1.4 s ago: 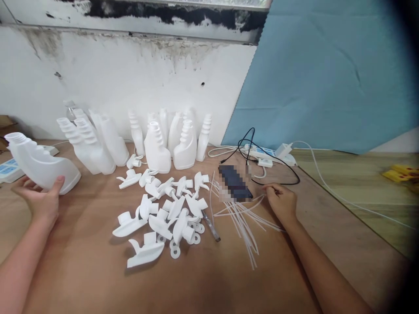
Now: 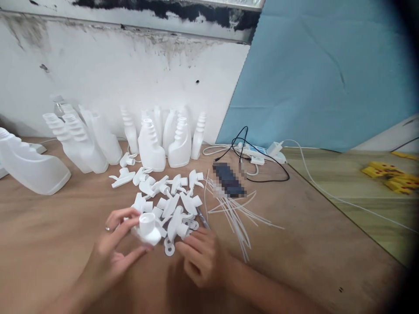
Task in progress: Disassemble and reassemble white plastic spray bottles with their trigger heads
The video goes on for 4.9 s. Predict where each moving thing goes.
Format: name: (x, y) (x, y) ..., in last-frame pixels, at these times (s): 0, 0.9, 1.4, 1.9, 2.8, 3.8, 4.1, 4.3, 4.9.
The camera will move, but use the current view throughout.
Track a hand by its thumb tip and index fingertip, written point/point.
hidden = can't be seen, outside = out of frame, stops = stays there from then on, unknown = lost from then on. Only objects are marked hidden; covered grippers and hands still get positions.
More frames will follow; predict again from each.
white trigger spray head: (149, 230) (155, 228) (157, 241) (158, 237) (161, 251) (155, 234) (155, 232) (155, 232) (158, 234)
small white ring washer: hidden (164, 214) (158, 227) (158, 229) hidden (154, 228) (153, 227) (153, 229) (156, 230)
left hand: (147, 245)/(145, 228) (153, 227)/(164, 224) (164, 245)/(170, 239) (164, 245)/(169, 237) (171, 260)/(172, 256) (162, 240)/(166, 233) (163, 237)/(166, 230) (162, 237)/(166, 231) (163, 241)/(169, 235)
right hand: (187, 255)/(177, 251) (175, 217)/(167, 214) (173, 235)/(158, 229) (178, 225)/(167, 226) (169, 239)/(169, 246) (198, 186)/(200, 195) (206, 201)/(212, 210) (206, 203)/(212, 211) (209, 188)/(211, 197)

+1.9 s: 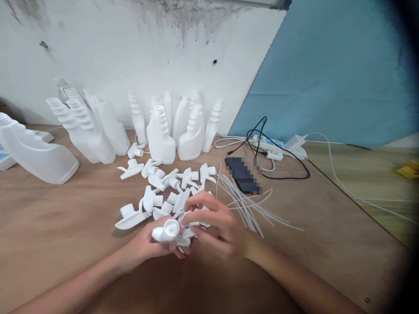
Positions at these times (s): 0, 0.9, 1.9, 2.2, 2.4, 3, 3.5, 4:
white trigger spray head: (170, 234) (172, 248) (166, 230) (166, 228) (166, 229) (169, 230) (170, 241) (171, 240)
thin white dip tube: hidden hidden hidden hidden (223, 185) (226, 183) (144, 258) (154, 208)
left hand: (179, 246)/(183, 236) (185, 260)/(186, 256) (176, 240)/(180, 232) (177, 237)/(180, 229) (177, 237)/(179, 229) (178, 242)/(182, 234) (183, 254)/(188, 248) (185, 254)/(188, 251)
right hand: (195, 227)/(184, 227) (184, 240)/(184, 247) (213, 182)/(214, 192) (219, 197)/(226, 207) (219, 199)/(227, 208) (224, 185)/(227, 194) (183, 241)/(175, 242) (178, 235)/(185, 237)

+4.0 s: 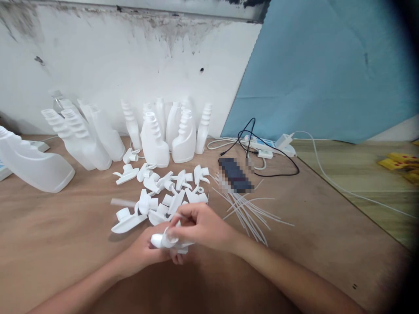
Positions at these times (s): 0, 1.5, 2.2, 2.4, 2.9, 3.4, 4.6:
white trigger spray head: (167, 242) (169, 237) (170, 240) (170, 241) (170, 239) (168, 240) (202, 199)
thin white dip tube: (147, 209) (209, 176) (203, 179) (202, 179) (205, 178) (213, 180) (268, 131)
left hand: (178, 252)/(181, 250) (179, 248)/(182, 241) (177, 244)/(182, 242) (177, 245)/(182, 242) (176, 240)/(184, 238) (175, 240)/(182, 239) (63, 181)/(15, 175)
right hand: (171, 233)/(177, 235) (175, 213)/(178, 221) (172, 224)/(176, 228) (172, 225)/(176, 230) (176, 219)/(173, 219) (178, 218)/(177, 221) (197, 201)/(188, 188)

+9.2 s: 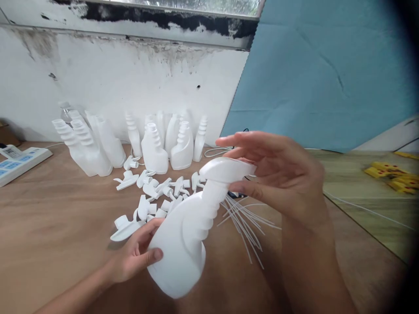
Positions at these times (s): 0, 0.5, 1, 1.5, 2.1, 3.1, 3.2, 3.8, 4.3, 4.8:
white plastic spray bottle: (182, 240) (173, 239) (172, 240) (174, 241) (171, 245) (174, 240) (172, 235) (171, 236) (170, 234) (171, 238)
white trigger spray head: (225, 171) (199, 159) (198, 160) (201, 164) (191, 159) (196, 165) (193, 160) (190, 158) (192, 160) (197, 163)
left hand: (159, 248)/(173, 223) (153, 245)/(167, 218) (153, 243)/(166, 216) (156, 244)/(168, 217) (153, 245)/(166, 223) (155, 243)/(164, 216) (155, 240)/(163, 215) (155, 236)/(166, 212) stops
right hand: (227, 188)/(240, 138) (214, 166)/(191, 147) (191, 181)/(183, 172) (187, 187)/(184, 174) (194, 183)/(182, 170) (184, 186)/(183, 177) (181, 185)/(178, 176) (190, 168)/(177, 168) (187, 174)/(177, 174) (191, 173)/(178, 174)

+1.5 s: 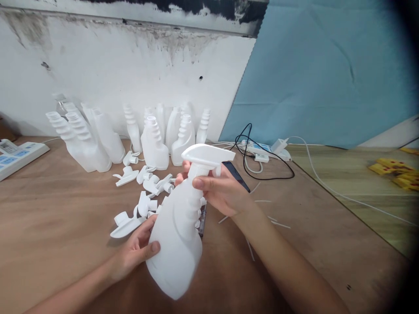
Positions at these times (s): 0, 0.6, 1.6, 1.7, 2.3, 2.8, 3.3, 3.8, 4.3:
white trigger spray head: (207, 158) (196, 153) (202, 159) (198, 153) (195, 151) (196, 154) (202, 157) stops
right hand: (191, 183)/(188, 169) (200, 178)/(185, 164) (188, 183)/(186, 172) (185, 181)/(181, 171) (195, 162)/(181, 163) (192, 169)/(181, 170) (196, 168)/(181, 170) (191, 166)/(181, 170) (222, 165)/(171, 158)

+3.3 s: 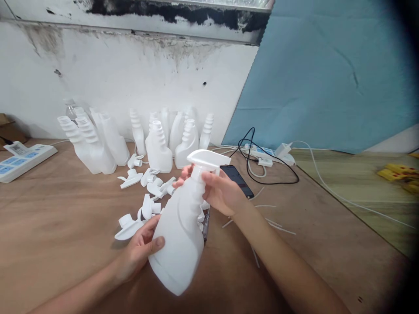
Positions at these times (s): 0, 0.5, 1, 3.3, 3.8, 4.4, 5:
white plastic spray bottle: (178, 238) (178, 240) hidden (155, 241) (161, 239) (159, 238) (204, 253)
white trigger spray head: (208, 161) (208, 161) (210, 161) (217, 157) (220, 159) (212, 156) (227, 149)
right hand: (202, 172)/(187, 173) (197, 170)/(187, 173) (228, 170)/(177, 162) (219, 177)/(202, 167) (204, 171)/(202, 173) (212, 171)/(197, 171) (236, 167)/(215, 175)

